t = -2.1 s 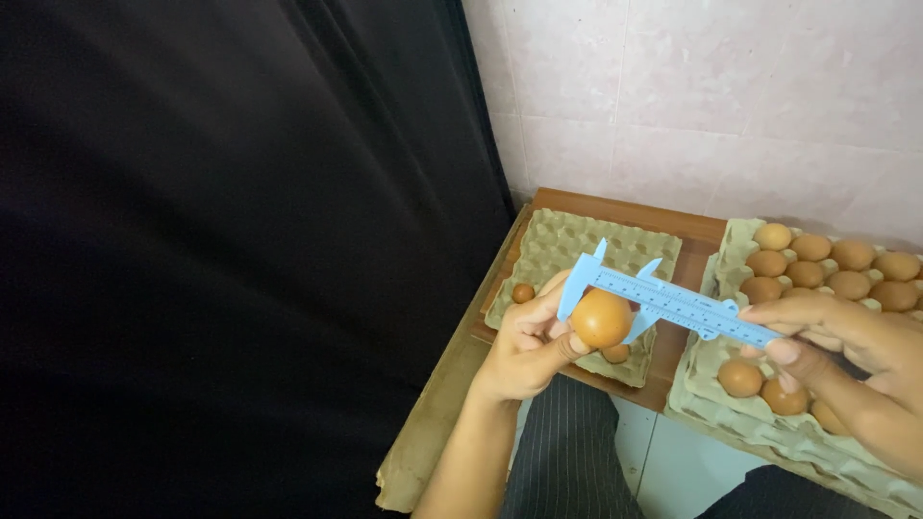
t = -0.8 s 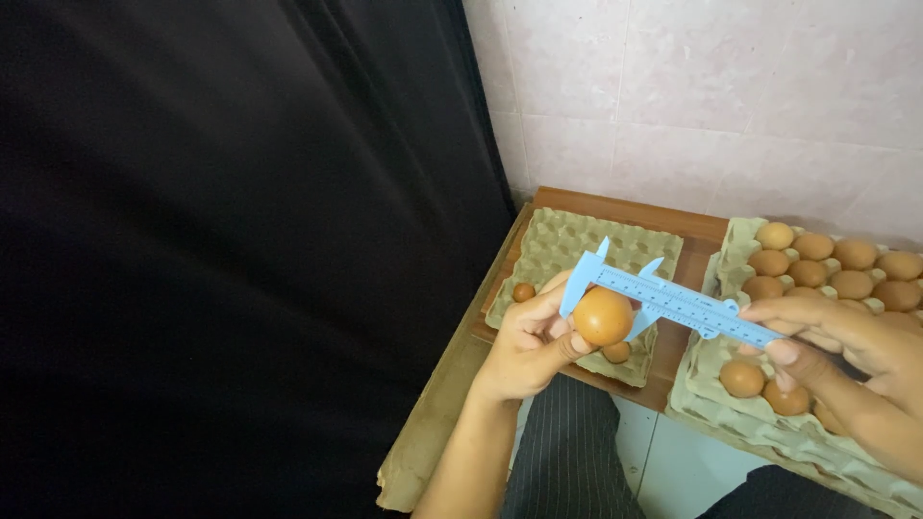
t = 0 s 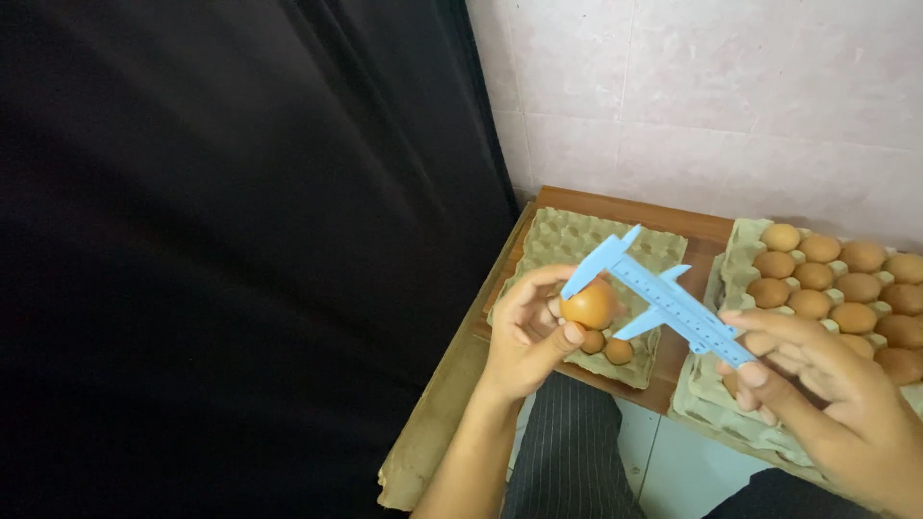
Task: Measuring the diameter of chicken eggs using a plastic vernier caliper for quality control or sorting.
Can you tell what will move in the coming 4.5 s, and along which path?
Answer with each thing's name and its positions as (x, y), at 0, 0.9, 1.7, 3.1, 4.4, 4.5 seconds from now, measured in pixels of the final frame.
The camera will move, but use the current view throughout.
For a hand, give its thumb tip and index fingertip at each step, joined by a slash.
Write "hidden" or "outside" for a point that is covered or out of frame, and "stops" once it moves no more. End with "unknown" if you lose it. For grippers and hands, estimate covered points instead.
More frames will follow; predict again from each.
brown egg: (588, 303) (585, 293) (571, 291) (600, 290) stops
light blue plastic vernier caliper: (665, 298) (636, 312) (631, 293) (683, 268) stops
left hand: (581, 329)/(580, 277) (590, 319)/(586, 263) (576, 320)/(562, 261) (616, 322)/(590, 259) stops
right hand: (749, 371)/(721, 314) (672, 393)/(674, 344) (711, 377)/(691, 334) (810, 291)/(763, 270) (805, 298)/(758, 273) (803, 298)/(758, 274)

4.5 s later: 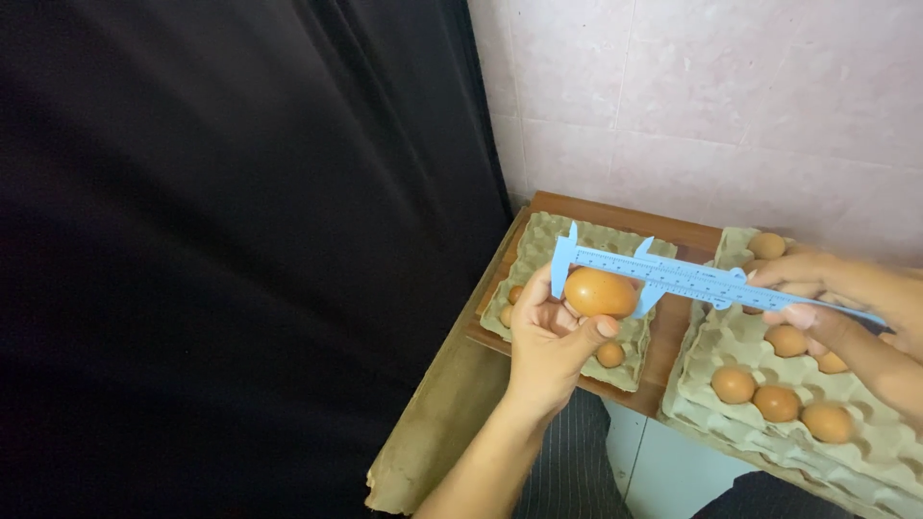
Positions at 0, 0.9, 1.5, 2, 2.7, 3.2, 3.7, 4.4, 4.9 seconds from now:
brown egg: (600, 293) (597, 297) (602, 300) (601, 301) (581, 285) (576, 285) (591, 299) (579, 306) (580, 277)
light blue plastic vernier caliper: (675, 277) (674, 281) (679, 286) (679, 287) (731, 261) (697, 347) (674, 338) (623, 341) (655, 283)
left hand: (614, 321)/(588, 264) (611, 327)/(588, 270) (616, 329)/(590, 272) (614, 328)/(593, 277) (576, 293)/(576, 240) (574, 296)/(574, 253) (595, 319)/(582, 261) (589, 340)/(576, 279) (602, 310)/(574, 250)
right hand: (789, 303)/(747, 280) (793, 306)/(749, 283) (795, 313)/(755, 287) (789, 313)/(745, 292) (797, 352)/(792, 306) (696, 423)/(702, 404) (675, 416)/(686, 395) (652, 419)/(652, 385) (757, 347)/(713, 316)

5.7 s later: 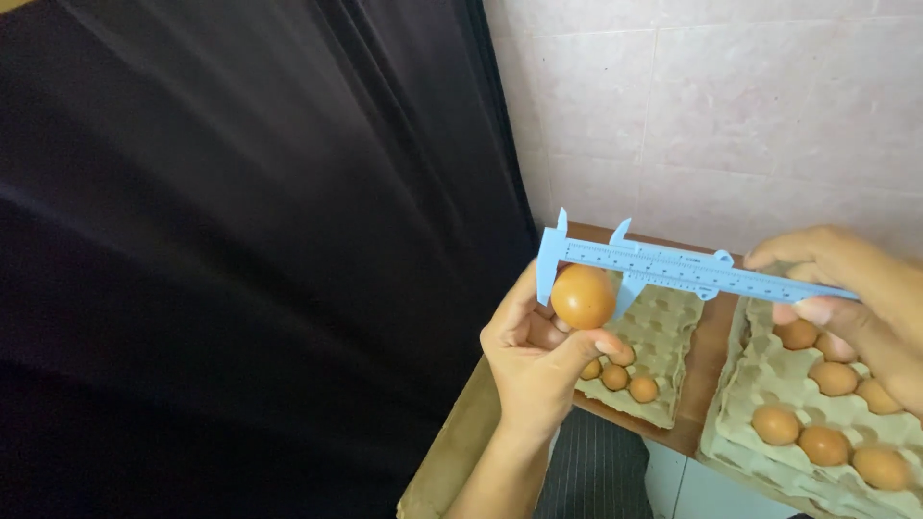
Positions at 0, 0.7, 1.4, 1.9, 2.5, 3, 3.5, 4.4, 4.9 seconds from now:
brown egg: (583, 296) (601, 300) (602, 307) (593, 308) (601, 324) (615, 322) (615, 323) (617, 329) (623, 337)
light blue plastic vernier caliper: (666, 268) (687, 281) (685, 293) (683, 296) (684, 305) (697, 306) (699, 313) (701, 315) (706, 323)
left hand: (624, 332)/(585, 260) (638, 338)/(575, 255) (638, 346)/(572, 269) (614, 327)/(592, 284) (581, 351)/(630, 315) (625, 349)/(638, 312) (621, 349)/(632, 288) (623, 360)/(637, 311) (628, 366)/(641, 309)
right hand: (811, 300)/(753, 272) (830, 322)/(765, 282) (816, 330)/(756, 303) (805, 344)/(747, 306) (828, 335)/(761, 310) (828, 339)/(764, 316) (827, 347)/(769, 314) (828, 352)/(772, 316) (840, 362)/(779, 324)

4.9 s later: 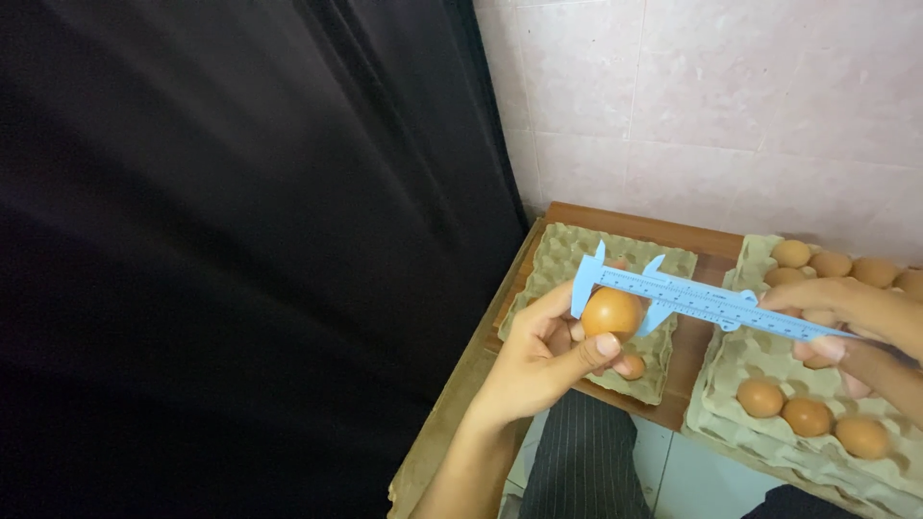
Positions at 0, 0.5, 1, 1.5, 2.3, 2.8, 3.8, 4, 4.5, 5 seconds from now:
brown egg: (611, 314) (616, 322) (613, 321) (581, 303) (653, 326) (716, 401) (734, 438) (728, 427) (689, 389) (659, 351)
light blue plastic vernier caliper: (694, 300) (696, 307) (691, 306) (701, 317) (799, 336) (794, 391) (795, 439) (802, 437) (802, 433) (745, 414)
left hand: (617, 343)/(630, 286) (623, 351)/(633, 308) (619, 351)/(625, 314) (547, 276)/(603, 277) (672, 345)/(669, 295) (727, 409)/(747, 377) (743, 463)/(754, 429) (736, 456)/(742, 405) (683, 406)/(695, 362) (646, 369)/(659, 317)
right hand: (825, 335)/(765, 299) (824, 345)/(764, 311) (804, 344)/(760, 310) (824, 380)/(776, 324) (774, 393)/(774, 381) (751, 410)/(730, 382) (769, 440)/(726, 407) (751, 441)/(737, 408) (815, 439)/(782, 400) (750, 477)/(764, 407)

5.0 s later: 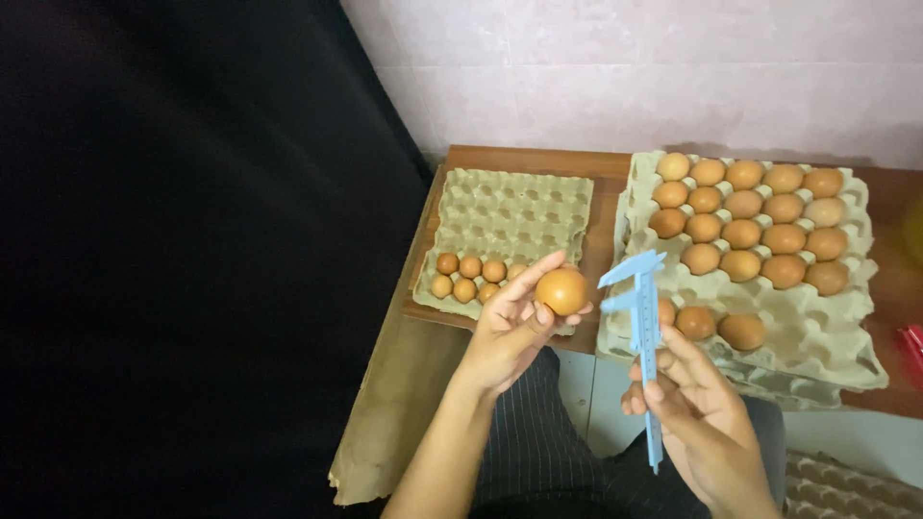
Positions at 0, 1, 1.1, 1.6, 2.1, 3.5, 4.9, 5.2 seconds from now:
brown egg: (562, 291) (555, 311) (555, 311) (560, 292) (581, 279) (543, 273) (544, 278) (541, 280)
light blue plastic vernier caliper: (646, 333) (602, 320) (602, 320) (616, 290) (639, 270) (617, 261) stops
left hand: (551, 313)/(560, 256) (537, 332)/(550, 273) (537, 328)/(551, 273) (546, 316)/(548, 256) (559, 307)/(572, 240) (552, 304)/(538, 240) (548, 310)/(535, 240) (551, 316)/(539, 246)
right hand: (654, 391)/(662, 322) (623, 378)/(642, 360) (624, 378)/(636, 370) (657, 349)/(666, 331) (694, 334)/(701, 309) (672, 304)/(678, 276) (671, 310)/(673, 280) (669, 311)/(672, 283)

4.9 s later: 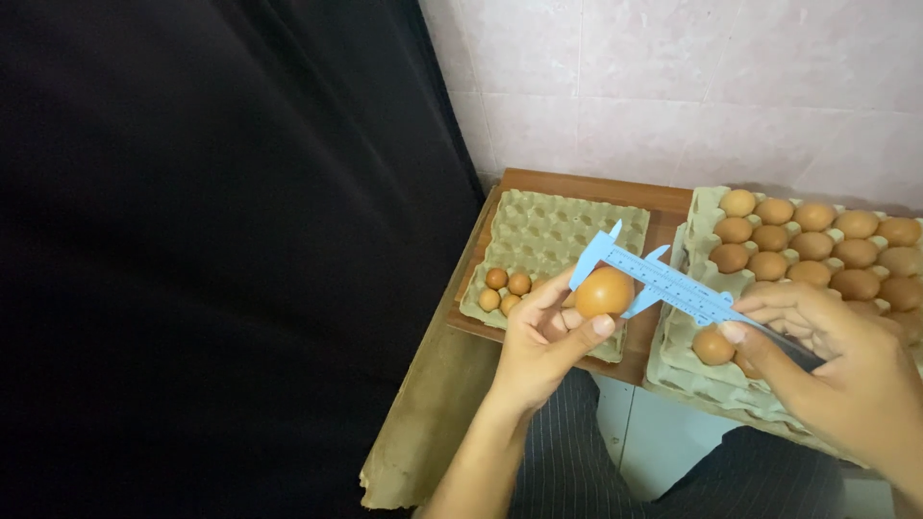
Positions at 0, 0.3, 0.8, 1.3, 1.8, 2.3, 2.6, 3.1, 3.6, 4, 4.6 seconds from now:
brown egg: (604, 293) (602, 294) (599, 295) (592, 298) (588, 299) (588, 302) (588, 302) (590, 303) (592, 303) (593, 306) (571, 293)
light blue plastic vernier caliper: (675, 288) (672, 290) (667, 290) (658, 289) (654, 287) (655, 288) (654, 288) (657, 289) (660, 289) (663, 290) (688, 258)
left hand: (608, 323)/(597, 256) (611, 328)/(601, 262) (606, 327)/(595, 264) (602, 331)/(587, 272) (597, 327)/(581, 271) (599, 335)/(579, 275) (598, 336)/(579, 279) (599, 335)/(582, 279) (601, 338)/(584, 281) (601, 337)/(586, 283) (573, 315)/(567, 262)
right hand: (732, 338)/(735, 308) (729, 339)/(734, 312) (724, 341)/(727, 315) (722, 331)/(723, 299) (741, 319)/(718, 294) (743, 312)/(721, 286) (740, 314)/(719, 287) (745, 312)/(720, 288) (749, 314)/(723, 291) (751, 313)/(726, 294) (774, 305)/(762, 276)

